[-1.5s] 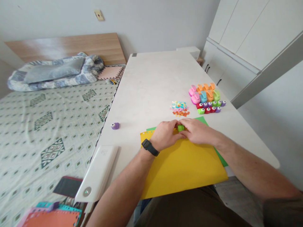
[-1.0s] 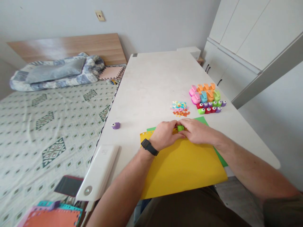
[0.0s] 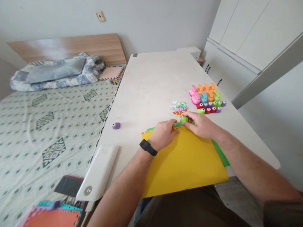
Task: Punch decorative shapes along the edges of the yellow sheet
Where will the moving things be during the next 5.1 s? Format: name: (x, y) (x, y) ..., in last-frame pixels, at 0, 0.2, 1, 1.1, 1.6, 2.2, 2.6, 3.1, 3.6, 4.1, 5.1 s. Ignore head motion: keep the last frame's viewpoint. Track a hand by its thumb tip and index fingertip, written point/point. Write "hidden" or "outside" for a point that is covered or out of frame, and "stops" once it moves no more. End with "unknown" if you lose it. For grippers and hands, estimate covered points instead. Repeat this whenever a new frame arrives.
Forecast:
small green craft punch: (185, 119) (185, 117) (185, 114) (185, 114) (185, 114) (185, 114) (189, 109) (208, 104) (224, 109) stops
right hand: (183, 124)/(180, 118) (184, 120)/(182, 116) (187, 109)/(184, 116) (187, 109)/(183, 116) (187, 109)/(183, 117) (187, 109)/(183, 116) (192, 107)/(188, 108) (211, 104)/(209, 101) (224, 111)/(223, 106) (223, 111)/(225, 106) (112, 130)/(113, 124)

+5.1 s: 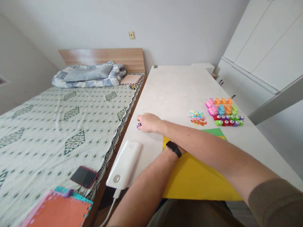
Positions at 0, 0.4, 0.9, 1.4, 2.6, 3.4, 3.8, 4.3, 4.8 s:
small purple craft punch: (139, 125) (145, 120) (210, 122) (204, 129) (204, 133) stops
right hand: (139, 128)/(140, 123) (145, 121)/(146, 119) (210, 126)/(206, 118) (207, 133)/(202, 128) (205, 138)/(201, 134) (205, 138)/(202, 136) stops

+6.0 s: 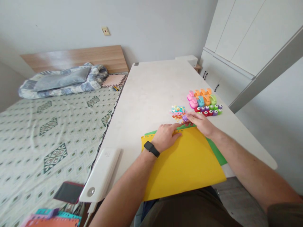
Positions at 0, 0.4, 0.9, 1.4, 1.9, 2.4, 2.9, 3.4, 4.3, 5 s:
small purple craft punch: (185, 117) (186, 119) (201, 106) (228, 109) (227, 110) (228, 109) (228, 108) (227, 108) (224, 109) (224, 109)
right hand: (187, 115)/(185, 120) (186, 116)/(184, 121) (200, 108)/(198, 106) (224, 111)/(228, 108) (224, 113)/(224, 108) (226, 113)/(228, 105) (224, 113)/(226, 105) (222, 105)/(228, 100) (219, 104)/(224, 98) (217, 105)/(222, 98)

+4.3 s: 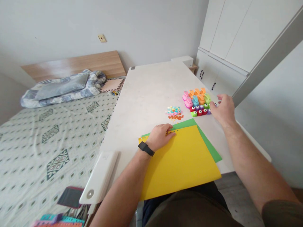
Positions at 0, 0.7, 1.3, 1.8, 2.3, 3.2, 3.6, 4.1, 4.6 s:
pink lever punch: (186, 96) (186, 96) (186, 96) (181, 93) (180, 101) (177, 121) stops
right hand: (212, 103)/(216, 97) (210, 104)/(214, 97) (186, 93)/(190, 91) (181, 91)/(183, 90) unknown

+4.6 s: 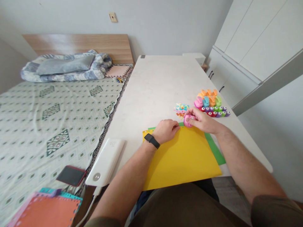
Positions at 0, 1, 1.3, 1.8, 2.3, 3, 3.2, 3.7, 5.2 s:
pink lever punch: (189, 121) (188, 126) stops
right hand: (187, 121)/(186, 116) (184, 125)/(182, 121) (183, 119)/(185, 126) (185, 119)/(184, 123) (186, 119)/(185, 124) (187, 120)/(182, 121) (188, 122)/(183, 121) (189, 125)/(183, 121) (187, 124)/(185, 123)

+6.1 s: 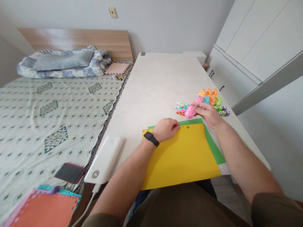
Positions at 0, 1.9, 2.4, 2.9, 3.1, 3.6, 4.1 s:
pink lever punch: (191, 112) (126, 100) stops
light orange lever punch: (203, 93) (203, 93) (203, 93) (200, 94) (196, 84) (191, 110) (194, 116)
right hand: (194, 108)/(190, 107) (128, 93)/(134, 93) unknown

